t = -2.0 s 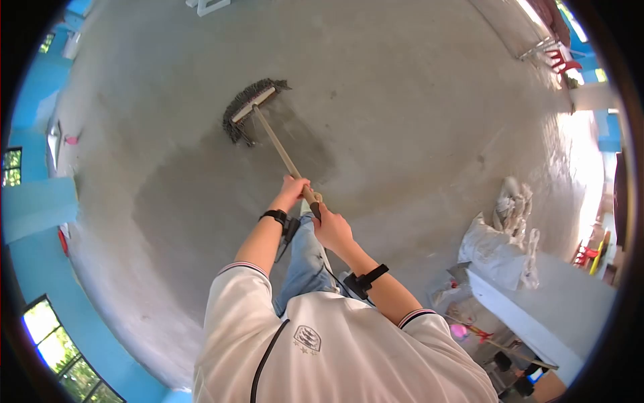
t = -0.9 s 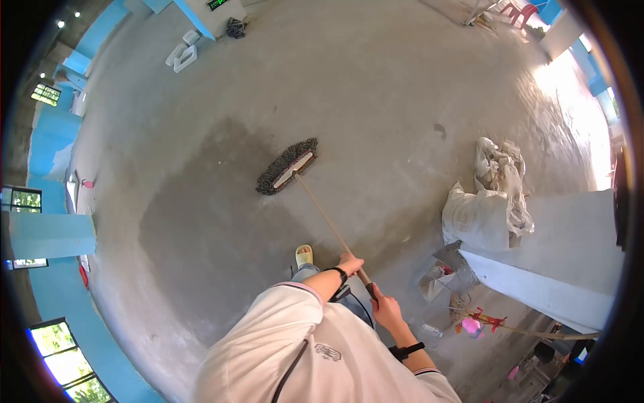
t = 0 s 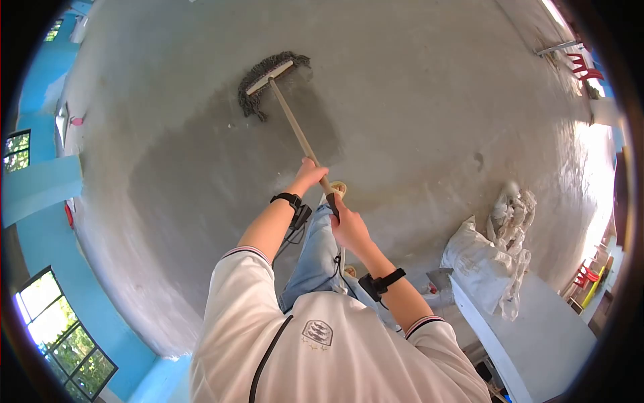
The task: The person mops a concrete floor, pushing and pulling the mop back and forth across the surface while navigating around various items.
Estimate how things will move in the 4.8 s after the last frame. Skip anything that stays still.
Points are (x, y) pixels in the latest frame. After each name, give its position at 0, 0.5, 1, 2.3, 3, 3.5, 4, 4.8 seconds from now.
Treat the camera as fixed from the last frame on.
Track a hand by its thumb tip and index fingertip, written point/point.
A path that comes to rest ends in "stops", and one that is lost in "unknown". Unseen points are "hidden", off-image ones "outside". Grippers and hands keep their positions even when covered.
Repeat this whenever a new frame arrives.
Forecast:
wooden-handled mop with gray head: (292, 121) (342, 214) (394, 313) (352, 293) (386, 346) (378, 319) (357, 305) (400, 344)
left hand: (325, 172)/(311, 165) (372, 257)/(357, 247) (416, 343)/(404, 336) (371, 306)/(357, 295) (390, 369)/(382, 362) (380, 331)/(368, 322) (366, 328)/(355, 317) (402, 365)/(396, 357)
right hand: (335, 220)/(339, 196) (387, 309)/(391, 291) (421, 378)/(427, 368) (379, 352)/(384, 341) (390, 395)/(395, 391) (383, 368)/(389, 362) (362, 369)/(365, 359) (395, 399)/(402, 392)

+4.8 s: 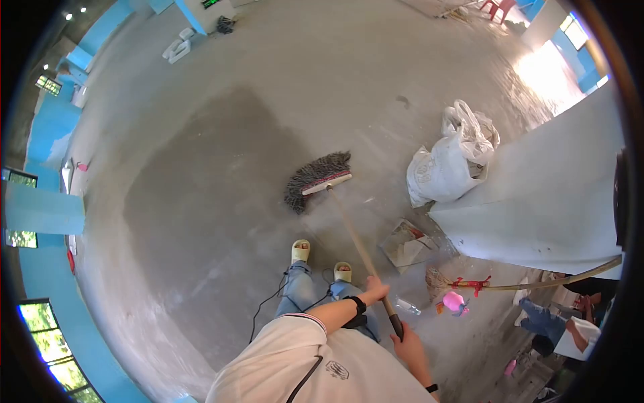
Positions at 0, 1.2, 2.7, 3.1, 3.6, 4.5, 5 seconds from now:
wooden-handled mop with gray head: (352, 233) (271, 75) (305, 116) (289, 104) (253, 43) (331, 61) (294, 35)
left hand: (384, 286)/(373, 281) (296, 100)/(289, 104) (358, 150)/(340, 156) (330, 129)/(315, 134) (276, 58)/(268, 63) (373, 89)/(353, 87) (321, 55)/(307, 56)
right hand: (390, 337)/(398, 323) (296, 111)/(304, 104) (367, 154)/(371, 144) (336, 129)/(341, 124) (280, 49)/(284, 49) (385, 84)/(390, 86) (327, 46)/(332, 47)

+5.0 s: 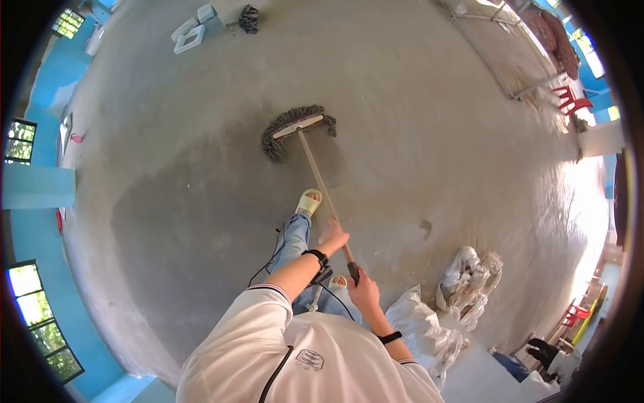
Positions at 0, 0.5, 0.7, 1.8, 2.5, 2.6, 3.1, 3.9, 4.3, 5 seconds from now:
wooden-handled mop with gray head: (318, 177) (284, 106) (294, 115) (395, 191) (353, 84) (350, 91) (304, 177) (181, 260) (116, 256) (57, 252)
left hand: (344, 235)/(326, 217) (313, 149)/(303, 148) (330, 163)/(316, 160) (405, 252)/(396, 245) (371, 128)/(372, 131) (374, 136)/(374, 140) (321, 216)/(319, 223) (161, 314)/(169, 304) (85, 270)/(92, 277) (43, 277)/(48, 277)
right hand: (350, 278)/(359, 269) (313, 176)/(314, 175) (334, 195)/(332, 191) (430, 292)/(434, 281) (395, 163)/(397, 147) (400, 174)/(400, 159) (326, 276)/(319, 277) (209, 246)/(212, 250) (145, 240)/(144, 242) (74, 240)/(74, 239)

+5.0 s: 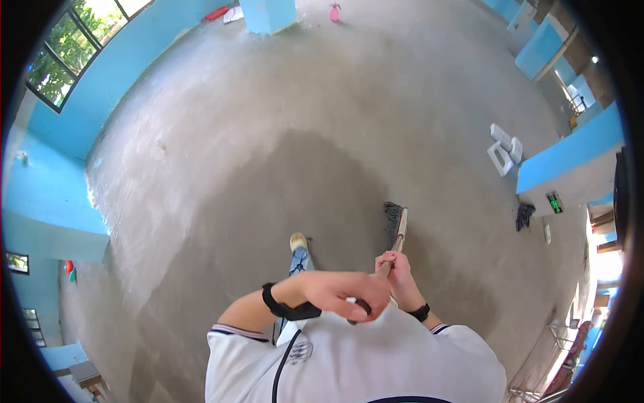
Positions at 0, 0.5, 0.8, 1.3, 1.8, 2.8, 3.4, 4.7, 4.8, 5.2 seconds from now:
wooden-handled mop with gray head: (390, 256) (302, 94) (300, 73) (250, 112) (256, 147) (287, 99) (273, 116) (340, 72) (333, 76) (283, 99)
left hand: (363, 319)/(356, 317) (208, 117)/(221, 128) (235, 74)/(234, 86) (173, 123)/(178, 127) (183, 197)/(179, 200) (224, 125)/(218, 131) (209, 135)/(202, 141) (304, 82)/(298, 85) (292, 90)/(286, 92) (221, 116)/(216, 119)
right hand: (389, 249)/(395, 254) (319, 121)/(324, 125) (295, 104)/(298, 106) (232, 139)/(233, 144) (230, 168)/(237, 173) (263, 122)/(280, 126) (247, 145)/(255, 149) (324, 94)/(325, 96) (315, 98)/(319, 101) (262, 119)/(271, 122)

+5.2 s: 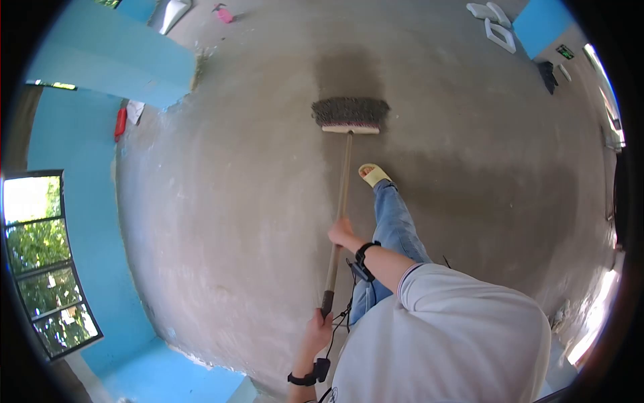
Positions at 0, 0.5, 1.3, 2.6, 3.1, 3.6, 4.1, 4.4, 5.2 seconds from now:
wooden-handled mop with gray head: (342, 196) (346, 204) (359, 49) (457, 198) (456, 189) (432, 76) (431, 79) (447, 157) (455, 200)
left hand: (332, 314)/(326, 317) (346, 320)/(341, 325) (389, 107)/(387, 116) (467, 259)/(455, 246) (452, 248)/(440, 237) (445, 129)/(445, 124) (450, 131)/(445, 120) (456, 219)/(453, 219) (450, 258)/(448, 249)
right hand: (333, 230)/(342, 221) (346, 247)/(352, 239) (364, 88)/(369, 96) (469, 308)/(469, 303) (457, 289)/(460, 282) (459, 145)/(461, 143) (461, 158)/(462, 156) (471, 258)/(473, 249) (459, 295)/(464, 286)

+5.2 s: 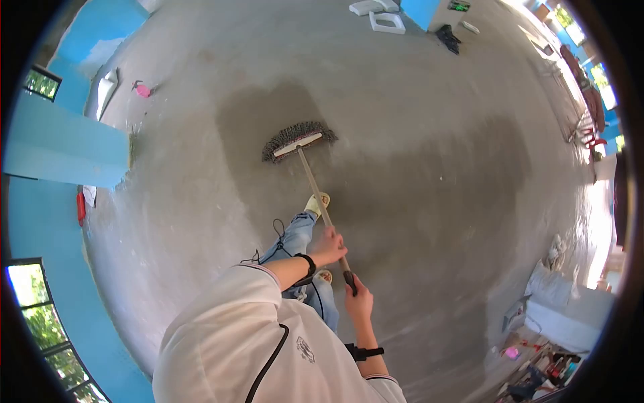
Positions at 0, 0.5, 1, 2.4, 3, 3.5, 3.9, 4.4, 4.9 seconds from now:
wooden-handled mop with gray head: (319, 198) (288, 124) (342, 154) (350, 90) (369, 94) (447, 195) (444, 202) (423, 114) (405, 68)
left hand: (344, 252)/(341, 245) (309, 158)/(299, 152) (367, 191)/(356, 185) (361, 125)/(348, 121) (393, 125)/(379, 124) (463, 239)/(451, 231) (454, 252)/(441, 244) (434, 149)/(421, 143) (432, 96)/(418, 92)
right hand: (348, 286)/(355, 276) (311, 189)/(313, 186) (395, 219)/(390, 218) (379, 130)/(382, 128) (427, 147)/(423, 149) (502, 272)/(498, 269) (479, 290)/(480, 283) (469, 170)/(467, 165) (453, 111)/(449, 112)

